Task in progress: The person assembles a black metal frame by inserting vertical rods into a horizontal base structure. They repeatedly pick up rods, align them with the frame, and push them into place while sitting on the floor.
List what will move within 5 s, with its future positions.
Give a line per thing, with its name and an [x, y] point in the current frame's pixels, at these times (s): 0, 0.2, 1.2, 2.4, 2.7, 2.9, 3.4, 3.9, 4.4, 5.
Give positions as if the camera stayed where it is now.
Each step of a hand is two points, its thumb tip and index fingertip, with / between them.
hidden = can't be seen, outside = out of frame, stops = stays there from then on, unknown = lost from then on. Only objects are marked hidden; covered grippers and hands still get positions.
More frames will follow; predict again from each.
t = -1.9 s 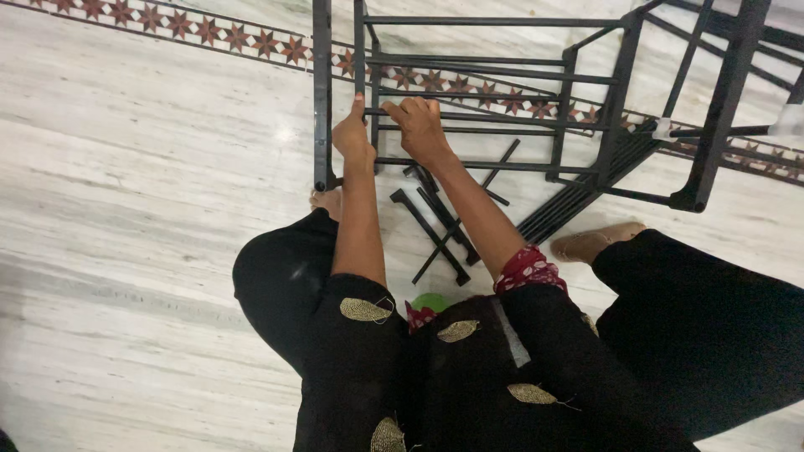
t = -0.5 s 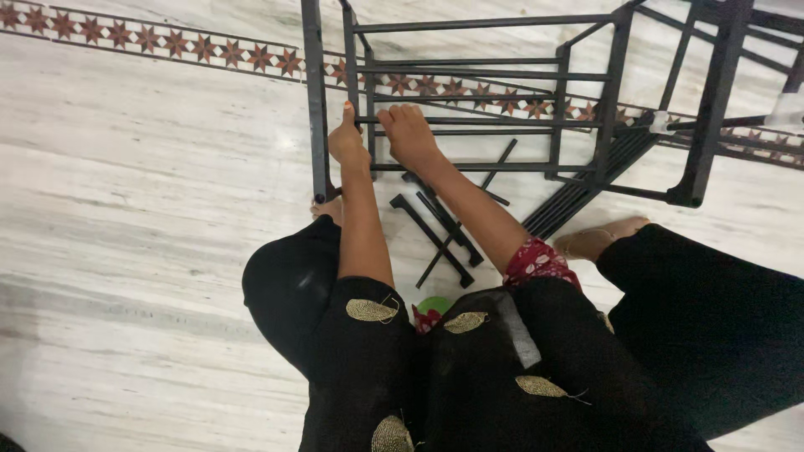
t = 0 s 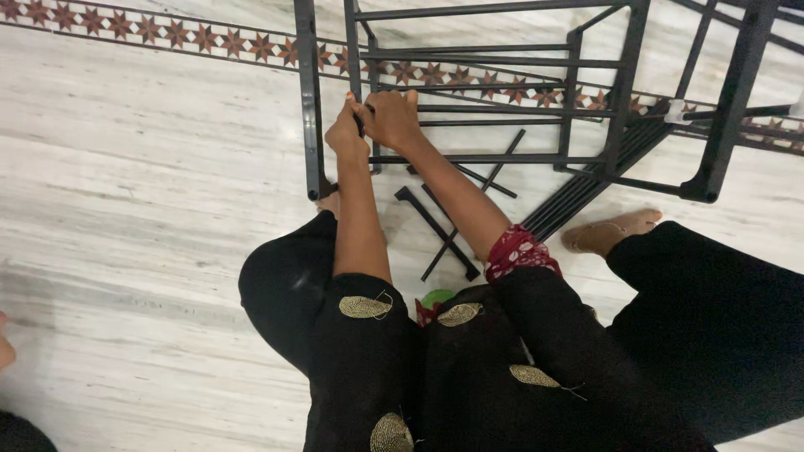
black metal rack frame: [502, 88] [502, 89] [507, 88] [509, 91] [506, 90] [506, 87] [506, 82] [494, 98] [477, 92] [481, 87]
left hand: [350, 94]/[358, 111] [348, 95]/[357, 111] [350, 93]/[364, 117] [357, 98]/[348, 99] [358, 93]/[353, 73] [357, 92]/[352, 69] [364, 92]/[356, 65] [451, 56]/[437, 28] [533, 25]/[521, 17] [544, 20]/[533, 30]
right hand: [353, 104]/[372, 123] [356, 105]/[371, 119] [378, 118]/[371, 115] [389, 84]/[386, 83] [390, 74]/[379, 56] [392, 76]/[379, 70] [392, 71]/[379, 59] [654, 33]/[662, 21] [634, 40]/[623, 37] [634, 32]/[624, 28]

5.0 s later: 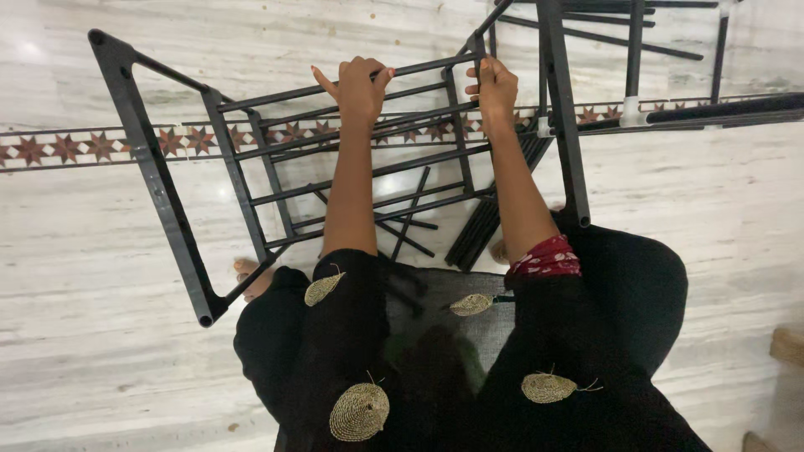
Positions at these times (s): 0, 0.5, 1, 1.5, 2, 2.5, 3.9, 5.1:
black metal rack frame: [358, 141] [373, 130] [373, 131] [369, 138] [370, 162] [372, 145] [380, 159] [375, 161]
left hand: [394, 71]/[389, 80] [296, 71]/[266, 54] [224, 136]/[208, 116] [247, 87]/[204, 50] [171, 189]/[156, 170] [153, 170]/[200, 165] [195, 184]/[169, 145] [324, 239]/[310, 226]
right hand: [486, 61]/[478, 56] [491, 55]/[485, 48] [493, 48]/[488, 41] [461, 95]/[456, 83] [575, 127]/[580, 104] [604, 117]/[543, 126] [590, 117]/[558, 131] [414, 237]/[409, 233]

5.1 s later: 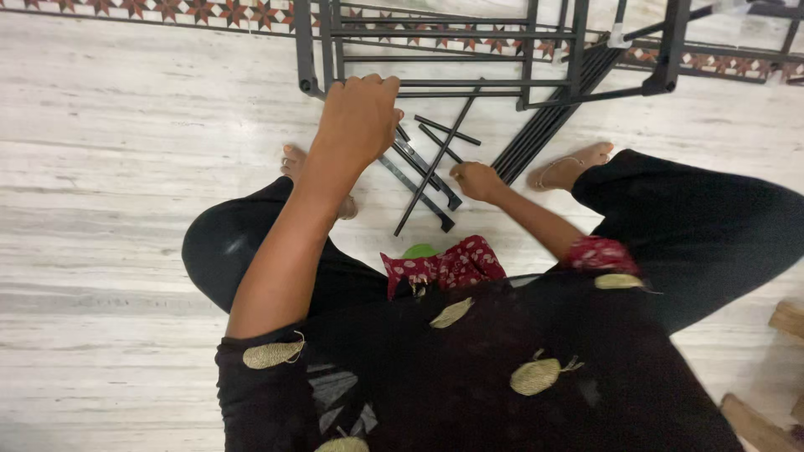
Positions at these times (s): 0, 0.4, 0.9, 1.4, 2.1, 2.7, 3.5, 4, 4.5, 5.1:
black metal rack frame: [465, 40] [471, 25] [481, 9] [467, 50] stops
short black rod: [447, 131] [443, 137] [466, 167] [501, 150] [518, 133] [527, 154] outside [802, 136] outside [800, 161]
short black rod: [441, 144] [439, 147] [461, 170] [493, 153] [508, 163] [508, 170] [474, 87] [428, 46] [433, 62] [439, 65]
left hand: [400, 113]/[389, 96] [388, 101]/[378, 76] [397, 95]/[390, 67] [472, 114]/[452, 65] [515, 92]/[510, 106] [503, 97]/[483, 133] [435, 36]/[447, 69] [383, 7]/[402, 31] [397, 22]/[413, 45] [403, 27]/[419, 52]
right hand: [458, 178]/[452, 175] [450, 170]/[461, 152] [465, 195]/[469, 194] [482, 171]/[486, 170] [513, 138]/[508, 141] [542, 143]/[523, 118] [747, 64]/[751, 73] [746, 97]/[751, 127] [800, 94]/[725, 137] [782, 96]/[713, 135]

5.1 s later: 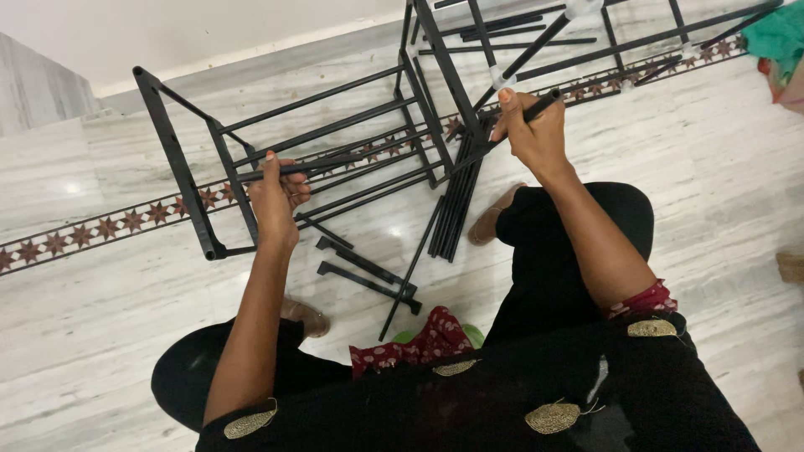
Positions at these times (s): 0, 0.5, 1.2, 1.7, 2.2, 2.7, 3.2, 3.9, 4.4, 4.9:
short black rod: [523, 122] [517, 128] [520, 124] [493, 123] [466, 133] stops
short black rod: [295, 167] [295, 169] [300, 172] [214, 194] [152, 221] [163, 217] [173, 225] [181, 217] [117, 236] [117, 236]
left hand: [269, 155]/[292, 164] [268, 155]/[292, 165] [266, 160]/[293, 169] [193, 160]/[211, 179] [151, 178]/[154, 210] [176, 182]/[160, 218] [191, 195]/[173, 224] [200, 186]/[180, 204] [128, 228]/[124, 223] [140, 212]/[152, 211]
right hand: [504, 90]/[500, 128] [493, 103]/[494, 134] [496, 100]/[497, 138] [483, 95]/[487, 88] [504, 100]/[501, 89] [441, 115]/[440, 116] [426, 124]/[427, 125] [423, 207]/[419, 201] [536, 400]/[526, 398] [525, 451]/outside

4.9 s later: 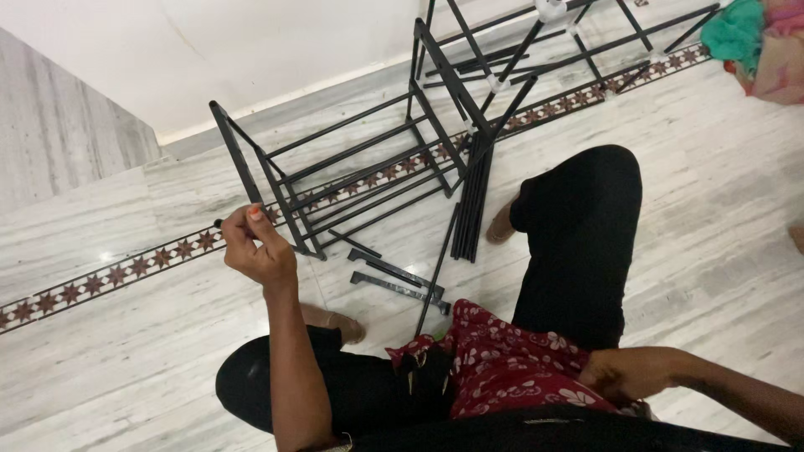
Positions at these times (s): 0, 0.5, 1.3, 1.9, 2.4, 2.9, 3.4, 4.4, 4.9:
short black rod: [356, 244] [356, 244] [356, 244] [356, 244] [356, 244] [356, 244] [356, 244] [396, 209] [240, 101]
short black rod: [393, 274] [393, 274] [393, 274] [393, 274] [383, 278] [395, 264] [407, 249] [397, 213] [241, 66]
left hand: [251, 208]/[257, 209] [260, 201]/[268, 204] [273, 199]/[284, 201] [296, 183]/[302, 181] [316, 175]/[312, 179] [341, 160]/[333, 159] [332, 156]/[325, 162] [330, 187]/[321, 180] [222, 198]/[219, 198]
right hand: [597, 407]/[596, 412] [570, 375]/[572, 382] [571, 373]/[561, 366] [489, 261]/[485, 257] [388, 270]/[386, 270] [370, 274]/[369, 268] [364, 253]/[370, 247] [388, 222]/[392, 213] [240, 67]/[245, 69]

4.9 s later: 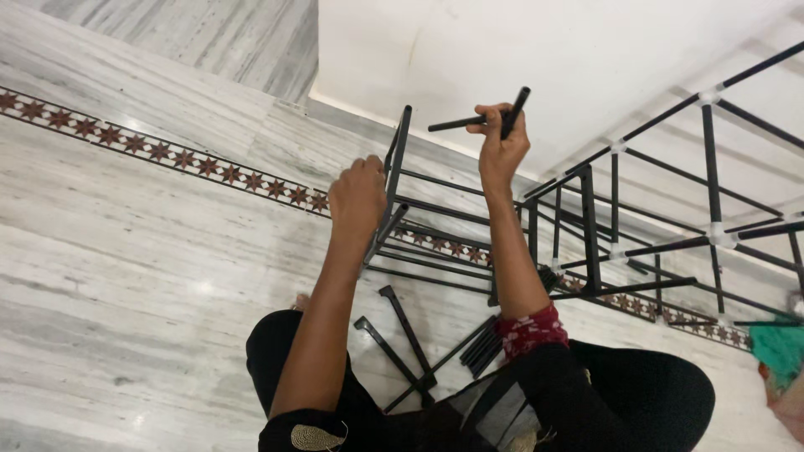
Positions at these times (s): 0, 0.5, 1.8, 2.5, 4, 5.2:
black metal rack frame: [467, 223] [462, 213] [471, 222] [471, 227] [485, 224] [481, 230]
short black rod: [462, 123] [431, 78] [420, 82] [431, 65] [431, 65] hidden
short black rod: [514, 113] [459, 51] hidden [545, 149] [652, 138] hidden
left hand: [378, 175]/[375, 173] [384, 226]/[382, 214] [398, 252]/[386, 232] [392, 252]/[388, 230] [397, 252]/[388, 212] [378, 232]/[377, 205]
right hand: [493, 105]/[489, 107] [445, 52]/[445, 59] [425, 60]/[430, 63] [538, 139]/[538, 125] [635, 138]/[635, 148] [450, 331]/[447, 325]

